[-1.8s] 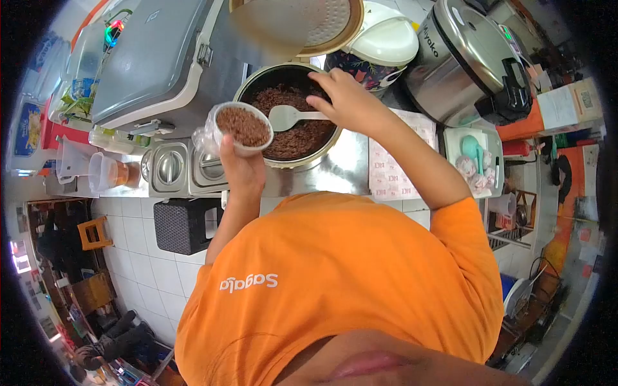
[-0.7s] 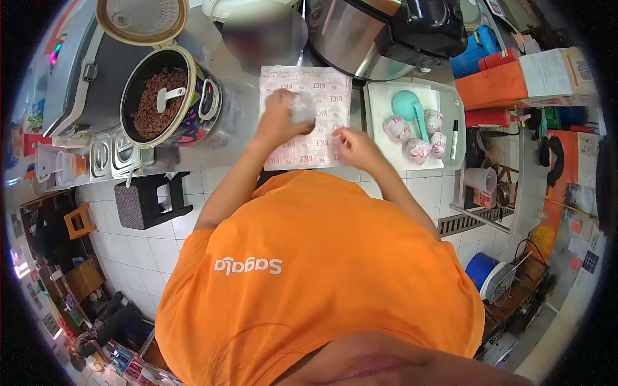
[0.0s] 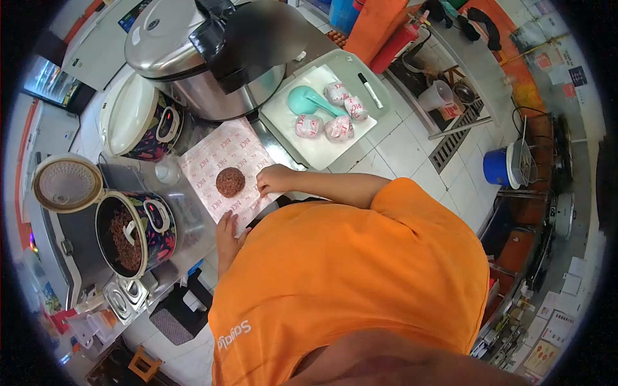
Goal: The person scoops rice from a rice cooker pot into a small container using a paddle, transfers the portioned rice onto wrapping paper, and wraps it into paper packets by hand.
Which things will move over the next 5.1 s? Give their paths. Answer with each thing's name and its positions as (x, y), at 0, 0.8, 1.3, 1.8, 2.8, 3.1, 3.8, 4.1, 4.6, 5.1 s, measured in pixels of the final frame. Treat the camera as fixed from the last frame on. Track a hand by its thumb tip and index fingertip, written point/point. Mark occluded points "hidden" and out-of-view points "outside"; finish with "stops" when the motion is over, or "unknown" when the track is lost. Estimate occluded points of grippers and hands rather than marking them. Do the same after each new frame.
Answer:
pink-printed rice wrapper: (230, 176) (231, 177) (227, 174) (226, 175) (234, 179) (233, 183) (241, 197) (234, 188) (239, 188) (244, 181)
left hand: (247, 229)/(235, 215) (230, 223)/(225, 217) (229, 220)/(224, 212) (226, 227)/(223, 216) (229, 211)/(222, 200) (249, 217)/(244, 199) (232, 218)/(230, 210) (225, 202)/(214, 195) (226, 204)/(223, 200) (242, 197)/(234, 183)
right hand: (265, 198)/(266, 193) (265, 188)/(263, 183) (258, 177)/(257, 170) (257, 177)/(260, 178) (237, 156)/(226, 143) (237, 180)/(234, 172) (263, 194)/(257, 191) (247, 184)/(244, 177) (247, 182)/(252, 179) (237, 173)/(243, 175)

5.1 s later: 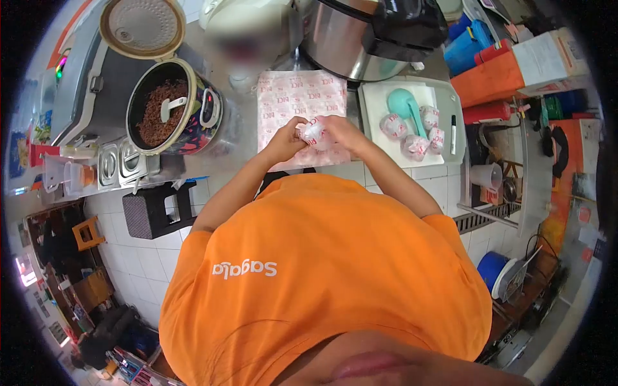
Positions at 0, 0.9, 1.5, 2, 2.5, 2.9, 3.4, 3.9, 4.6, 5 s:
white rice paddle: (171, 106) (171, 106) (167, 109) (166, 88) (166, 105) (145, 94) (140, 85) (155, 74) (140, 85) (133, 89)
small translucent plastic cup: (241, 79) (246, 70) (155, 158) (127, 154) (124, 151) (137, 104) (127, 111) (113, 122) (115, 128) (120, 119)
pink-printed rice wrapper: (313, 133) (380, 101) hidden hidden hidden hidden hidden hidden hidden hidden
round portion of red rice: hidden hidden hidden hidden hidden hidden (120, 113) (106, 122) (107, 128) (111, 120)
left hand: (306, 145)/(307, 128) (255, 75)/(237, 63) (124, 146)/(148, 134) (105, 165)/(120, 145) (103, 163)/(117, 144) (139, 111)/(125, 101) (102, 118)/(120, 101) (90, 132)/(106, 112) (94, 136)/(106, 120) (93, 134)/(112, 110)
right hand: (318, 122)/(318, 127) (364, 105)/(380, 87) (165, 109)/(172, 100) (159, 87)/(165, 80) (151, 110)/(159, 109) (132, 102)/(135, 98) (128, 85)/(138, 81) (145, 76)/(154, 69) (125, 94)/(138, 84) (119, 103)/(131, 101)

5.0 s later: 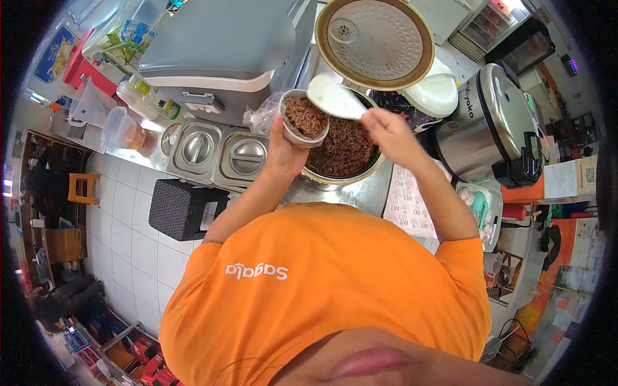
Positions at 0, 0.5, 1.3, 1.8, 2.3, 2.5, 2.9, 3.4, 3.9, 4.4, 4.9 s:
white rice paddle: (341, 100) (320, 135) (333, 126) stops
small translucent plastic cup: (303, 119) (294, 125) (411, 177) (417, 179) hidden hidden hidden (374, 135) stops
round portion of red rice: (305, 116) hidden hidden (431, 201) (431, 201) (431, 201) (431, 201) (431, 201) hidden hidden hidden
left hand: (272, 114)/(301, 102) (293, 118)/(302, 112) (444, 195)/(437, 184) (439, 198)/(445, 180) (414, 216)/(415, 204) (407, 228)/(409, 216) (406, 233)/(412, 218) (409, 216)/(409, 208) (408, 188)/(399, 185) (424, 214)/(424, 203) (421, 233)/(430, 217)
right hand: (364, 118)/(361, 121) (347, 146)/(354, 156) (436, 217)/(435, 212) (441, 220)/(441, 215) (429, 226)/(429, 222) (430, 221)/(430, 219) (434, 232)/(435, 223) (438, 214)/(434, 211) (436, 195)/(434, 198) (430, 192)/(431, 179) (425, 184)/(423, 172)

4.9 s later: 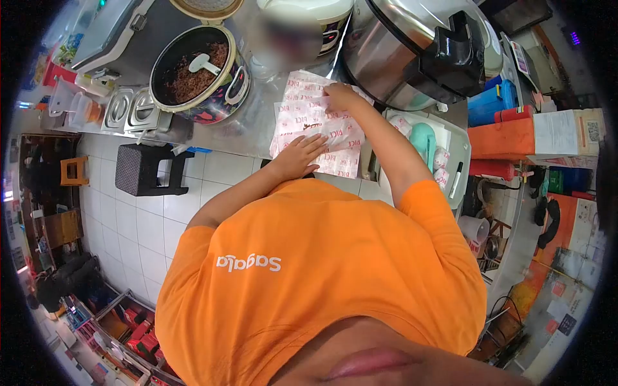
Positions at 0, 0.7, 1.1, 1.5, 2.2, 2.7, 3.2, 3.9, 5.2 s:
small translucent plastic cup: (265, 64) (265, 64) (265, 64) (265, 64) (265, 64) (265, 64) (265, 64) (184, 80) (158, 105)
pink-printed rice wrapper: (319, 127) (321, 141) (319, 134) (321, 137) (333, 133) (379, 162) (419, 144) stops
left hand: (317, 167)/(326, 146) (297, 153)/(301, 149) (302, 142)/(301, 131) (308, 143)/(308, 141) (326, 150)/(327, 129) (363, 150)/(385, 114) (254, 148)/(250, 123) (146, 101)/(144, 62) (131, 102)/(149, 96)
right hand: (330, 110)/(328, 97) (346, 147)/(341, 143) (337, 139)/(337, 133) (336, 141)/(338, 139) (335, 131)/(344, 124) (373, 160)/(379, 149) (363, 105)/(382, 88) (159, 61)/(164, 54) (194, 71)/(201, 70)

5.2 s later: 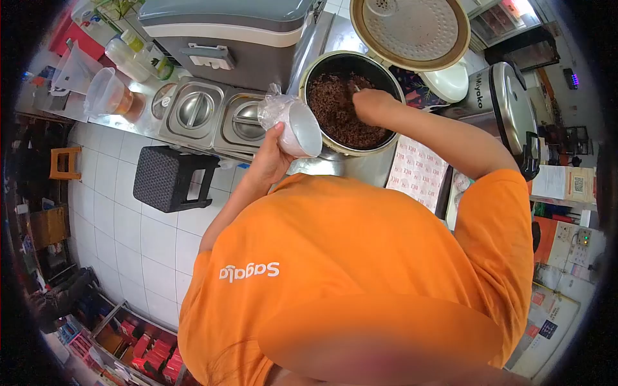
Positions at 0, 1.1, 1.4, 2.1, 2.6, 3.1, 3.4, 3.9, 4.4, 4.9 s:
white rice paddle: (355, 90) (337, 105) (361, 90) (375, 74) (364, 80) (344, 97) (350, 74) (348, 92) (359, 88) (363, 100)
small translucent plastic cup: (296, 130) (290, 117) (334, 89) (338, 80) (308, 88) (283, 99) (339, 83) (347, 89) (307, 86) (418, 178)
round portion of red rice: hidden hidden hidden (344, 75) (316, 86) (291, 95) (348, 81) (361, 89) (317, 83) (432, 186)
left hand: (280, 122)/(296, 117) (279, 107)/(292, 103) (349, 98)/(324, 68) (324, 60)/(344, 60) (282, 71)/(311, 66) (251, 85)/(281, 76) (316, 63)/(337, 63) (343, 81)/(350, 69) (295, 72)/(303, 65) (435, 177)/(426, 162)
right hand: (366, 111)/(366, 111) (346, 105)/(345, 106) (370, 91)/(369, 93) (406, 87)/(404, 81) (386, 88)/(389, 86) (368, 102)/(370, 102) (380, 109)/(383, 96) (372, 117)/(375, 128) (393, 101)/(392, 120) (432, 174)/(430, 174)

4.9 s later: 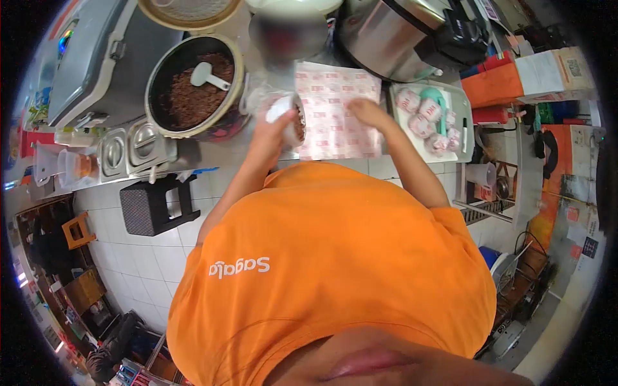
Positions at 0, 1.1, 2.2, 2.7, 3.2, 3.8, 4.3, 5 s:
small translucent plastic cup: (287, 120) (282, 68) stops
pink-printed rice wrapper: (336, 112) (337, 113) (337, 117) (341, 120) (339, 131) (333, 125) (333, 129) (376, 151)
round portion of red rice: (297, 122) (339, 112) hidden hidden hidden hidden hidden hidden
left hand: (291, 109)/(285, 98) (324, 138)/(318, 118) (318, 118)/(310, 120) (348, 132)/(353, 119) (322, 144)/(326, 143) (319, 120)/(316, 112) (321, 125)/(320, 110) (373, 117)/(360, 75)
right hand: (343, 106)/(346, 106) (357, 144)/(358, 141) (360, 121)/(363, 121) (353, 106)/(356, 96) (363, 138)/(362, 136) (354, 124)/(355, 111) (355, 128)/(359, 127) (381, 128)/(365, 110)

